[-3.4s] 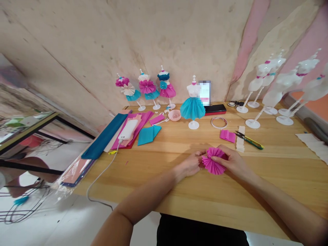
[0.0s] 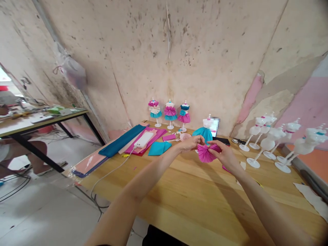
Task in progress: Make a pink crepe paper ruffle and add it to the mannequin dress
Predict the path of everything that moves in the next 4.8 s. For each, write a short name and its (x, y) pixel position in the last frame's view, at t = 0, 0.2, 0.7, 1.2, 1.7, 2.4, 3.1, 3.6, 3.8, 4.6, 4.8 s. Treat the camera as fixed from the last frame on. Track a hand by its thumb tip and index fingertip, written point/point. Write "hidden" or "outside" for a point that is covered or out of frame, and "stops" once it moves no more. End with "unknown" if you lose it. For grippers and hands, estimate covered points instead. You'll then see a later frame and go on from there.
pink pleated crepe paper ruffle: (207, 152) (206, 153) (206, 152) (205, 154) (203, 147) (199, 136) (202, 140) (203, 135) (205, 137) (205, 140) (205, 140)
right hand: (209, 149)/(208, 145) (208, 148)/(207, 148) (207, 147)/(206, 147) (209, 148)/(208, 147) (206, 142)/(204, 147) (202, 134)/(201, 136) (204, 134)/(198, 135) (208, 133)/(209, 135) (207, 133)/(207, 133) (208, 133)/(204, 136) (207, 134)/(206, 137)

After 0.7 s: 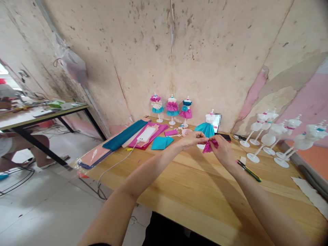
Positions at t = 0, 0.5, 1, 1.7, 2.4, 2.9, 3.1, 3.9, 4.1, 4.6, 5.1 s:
pink pleated crepe paper ruffle: (209, 146) (208, 147) (206, 141) (202, 131) (205, 135) (206, 130) (208, 132) (208, 134) stops
left hand: (209, 139)/(206, 140) (207, 144)/(206, 137) (206, 137)/(204, 132) (203, 125)/(203, 127) (205, 128)/(203, 130) (206, 123)/(204, 124) (208, 124)/(207, 125) (208, 127)/(205, 129) (208, 128)/(205, 130) (208, 127)/(205, 129) (208, 125)/(206, 127)
right hand: (210, 141)/(209, 141) (213, 141)/(211, 141) (210, 136)/(207, 141) (205, 129)/(205, 131) (207, 129)/(202, 130) (212, 128)/(212, 130) (211, 127)/(210, 128) (211, 128)/(207, 131) (210, 129)/(209, 131) stops

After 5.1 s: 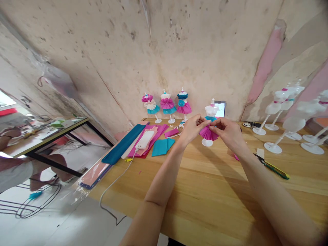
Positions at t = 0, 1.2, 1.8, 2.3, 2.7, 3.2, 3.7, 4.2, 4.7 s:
pink pleated crepe paper ruffle: (209, 132) (214, 126) (212, 129) (208, 126) (210, 129) (204, 123) (209, 129) stops
left hand: (210, 121)/(207, 123) (215, 121)/(213, 120) (213, 121)/(209, 123) (208, 118)/(203, 117) (210, 120)/(206, 122) (202, 113)/(197, 116) (211, 121)/(207, 121) (212, 121)/(212, 121) (212, 124)/(211, 122)
right hand: (210, 127)/(212, 127) (218, 121)/(220, 117) (214, 125)/(216, 114) (216, 120)/(212, 122) (214, 121)/(207, 121) (205, 138)/(205, 136) (212, 126)/(213, 126) (215, 123)/(216, 126) (215, 125)/(217, 126)

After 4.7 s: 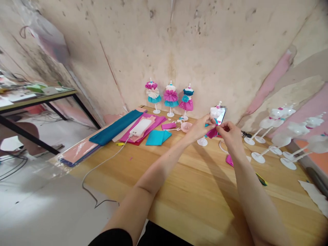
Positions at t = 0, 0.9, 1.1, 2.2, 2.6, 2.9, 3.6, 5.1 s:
pink pleated crepe paper ruffle: (213, 132) (212, 123) (217, 125) (222, 126) (221, 123) (220, 123) (219, 123) (238, 137)
small white mannequin with teal skirt: (211, 124) (207, 126) (206, 126) (214, 126) (215, 127) (216, 128) (215, 126) (230, 134)
right hand: (218, 127)/(220, 128) (218, 116)/(220, 118) (221, 119)/(223, 120) (223, 119)/(224, 120) (222, 117)/(223, 118) (222, 117)/(222, 117) (222, 117)/(222, 118) (242, 127)/(244, 131)

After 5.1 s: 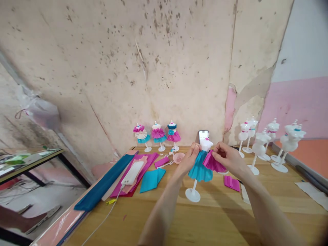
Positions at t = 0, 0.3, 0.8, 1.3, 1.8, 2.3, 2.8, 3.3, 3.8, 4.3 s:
pink pleated crepe paper ruffle: (214, 162) (214, 159) (214, 158) (210, 155) (209, 154) (206, 154) (203, 154) (205, 154) (210, 151) (211, 148)
small white mannequin with teal skirt: (200, 166) (201, 166) (203, 166) (202, 165) (204, 165) (202, 166) (203, 167) (202, 162) (202, 159) (199, 159)
left hand: (199, 146)/(202, 151) (205, 151)/(204, 153) (208, 152)/(206, 154) (204, 150)/(205, 150) (205, 150)/(205, 148) (202, 148)/(200, 150) (198, 148)/(198, 150) (202, 149)/(198, 152) (197, 147)/(199, 149) (202, 150)/(195, 148)
right hand: (213, 152)/(217, 155) (213, 150)/(217, 153) (211, 150)/(214, 152) (209, 148)/(211, 148) (209, 147)/(209, 149) (208, 149)/(206, 150) (207, 151)/(202, 150) (204, 154)/(206, 152) (209, 150)/(209, 150) (207, 148)/(208, 145)

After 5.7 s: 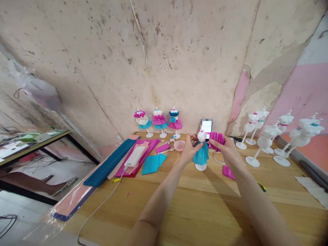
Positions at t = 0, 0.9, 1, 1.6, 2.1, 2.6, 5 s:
pink pleated crepe paper ruffle: (216, 141) (217, 142) (216, 142) (215, 143) (212, 145) (212, 148) (213, 146)
left hand: (204, 144)/(197, 139) (200, 143)/(195, 137) (200, 143)/(195, 136) (200, 144)/(195, 132) (208, 146)/(205, 142) (206, 145)/(206, 146) (205, 141)/(208, 144)
right hand: (211, 139)/(211, 139) (212, 139)/(211, 141) (212, 140)/(211, 140) (210, 141)/(209, 141) (207, 147)/(207, 140) (210, 145)/(208, 151) (213, 149)/(208, 146)

